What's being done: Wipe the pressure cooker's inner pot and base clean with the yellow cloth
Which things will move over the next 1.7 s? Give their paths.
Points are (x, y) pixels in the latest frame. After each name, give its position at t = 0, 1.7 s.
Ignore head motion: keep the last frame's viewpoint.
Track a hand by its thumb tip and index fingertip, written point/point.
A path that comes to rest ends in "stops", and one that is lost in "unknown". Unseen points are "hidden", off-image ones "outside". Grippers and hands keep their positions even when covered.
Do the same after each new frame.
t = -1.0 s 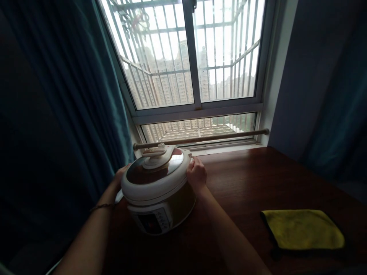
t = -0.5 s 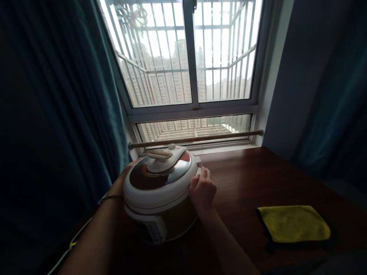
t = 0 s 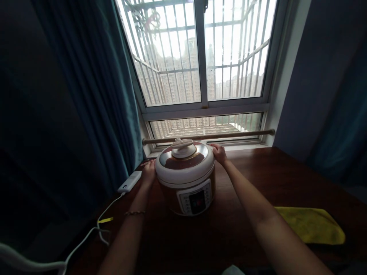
pressure cooker base: (188, 192) (216, 187)
pressure cooker lid: (185, 160) (215, 155)
left hand: (155, 160)/(158, 162) (188, 153)/(187, 153)
right hand: (214, 148)/(208, 147) (248, 149)/(242, 147)

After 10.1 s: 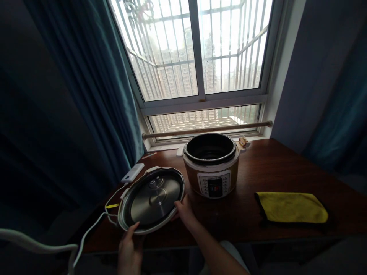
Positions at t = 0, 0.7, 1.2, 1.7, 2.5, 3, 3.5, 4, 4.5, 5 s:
pressure cooker lid: (153, 199) (152, 197) (150, 196) (151, 196) (151, 195) (146, 195) stops
yellow cloth: (291, 208) (291, 208) (291, 208) (291, 208) (291, 208) (291, 208) (295, 202) (244, 144) (240, 139) (238, 134)
left hand: (140, 222)/(137, 220) (138, 215)/(137, 214) (136, 210)/(134, 208) (129, 210)/(133, 208) (128, 219)/(130, 215) unknown

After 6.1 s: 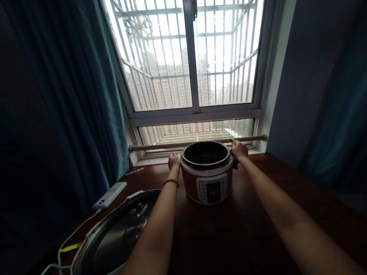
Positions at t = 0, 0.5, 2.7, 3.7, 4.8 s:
black inner pot: (206, 155) (206, 155) (235, 164) (225, 246) (224, 237)
yellow cloth: (235, 147) (243, 136) (283, 149) (264, 219) (259, 212)
left hand: (178, 154)/(177, 155) (178, 154)/(177, 155) (188, 143)/(186, 150) (185, 234)/(181, 249) (187, 225)/(184, 238)
right hand: (232, 143)/(233, 143) (237, 126)/(236, 129) (266, 135)/(269, 136) (253, 214)/(256, 214) (248, 205)/(250, 206)

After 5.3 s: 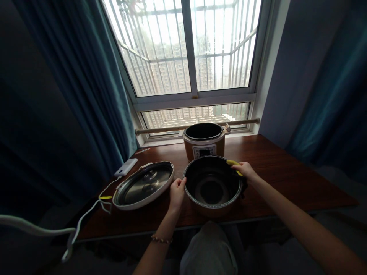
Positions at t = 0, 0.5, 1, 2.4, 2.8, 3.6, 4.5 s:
yellow cloth: (236, 168) (237, 166) (254, 160) (219, 200) (230, 188) (230, 173) (222, 198)
left hand: (187, 178)/(184, 186) (187, 178)/(184, 187) (187, 178)/(184, 187) (195, 197)/(201, 188) (195, 196)/(201, 189) (195, 196)/(202, 193) (195, 197)/(202, 195)
right hand: (231, 168)/(232, 168) (230, 164)/(232, 166) (263, 143)/(261, 147) (208, 207)/(210, 211) (218, 201)/(222, 205) (241, 186)/(235, 185) (206, 203)/(206, 209)

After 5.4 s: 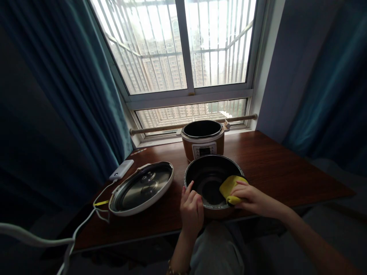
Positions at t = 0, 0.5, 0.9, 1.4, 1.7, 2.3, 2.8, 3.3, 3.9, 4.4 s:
yellow cloth: (232, 189) (230, 174) (209, 162) (213, 164) (231, 172) (198, 215) (199, 205) (200, 189) (207, 167) (211, 166)
left hand: (198, 199)/(204, 203) (198, 199)/(203, 205) (199, 199)/(203, 206) (198, 198)/(202, 205) (197, 198)/(202, 205) (182, 188)/(190, 184) (228, 210)/(227, 206) (198, 197)/(201, 201) (197, 169)/(205, 164) (196, 166)/(208, 164)
right hand: (234, 206)/(232, 208) (240, 184)/(239, 180) (219, 162)/(219, 164) (223, 167)/(224, 167) (234, 179)/(239, 180) (206, 217)/(197, 216) (234, 189)/(234, 197) (237, 194)/(242, 205) stops

